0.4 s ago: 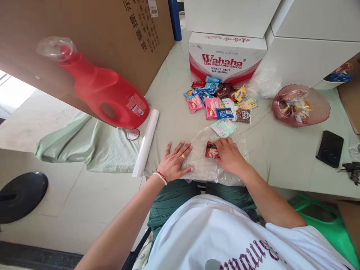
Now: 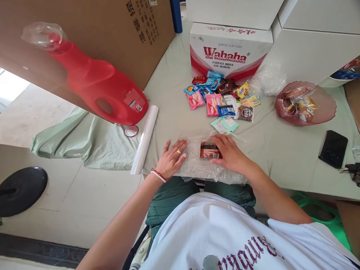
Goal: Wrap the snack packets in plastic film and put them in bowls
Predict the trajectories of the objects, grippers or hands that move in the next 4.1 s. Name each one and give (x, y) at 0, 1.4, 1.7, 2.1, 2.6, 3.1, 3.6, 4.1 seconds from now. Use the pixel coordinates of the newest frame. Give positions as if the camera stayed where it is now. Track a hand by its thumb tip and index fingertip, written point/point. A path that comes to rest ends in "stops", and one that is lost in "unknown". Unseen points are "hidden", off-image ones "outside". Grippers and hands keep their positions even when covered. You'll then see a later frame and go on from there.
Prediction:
red-brown snack packet: (210, 151) (211, 149) (211, 149) (209, 148) (217, 148) (214, 147) (212, 137) hidden
clear plastic film sheet: (213, 158) (212, 145) (210, 146) (210, 148) (216, 147) (216, 147) (213, 136) hidden
left hand: (186, 155)/(189, 142) (188, 142)/(182, 133) (193, 141)/(184, 132) (185, 143)/(187, 143) (214, 158)/(216, 143) (210, 159)/(216, 145) (193, 164)/(199, 164) (188, 156)/(192, 155)
right hand: (212, 158)/(209, 138) (217, 129)/(216, 118) (213, 130)/(210, 131) (215, 158)/(205, 155) (226, 151)/(220, 147) (223, 140)/(220, 138) (198, 145)/(196, 142) unknown

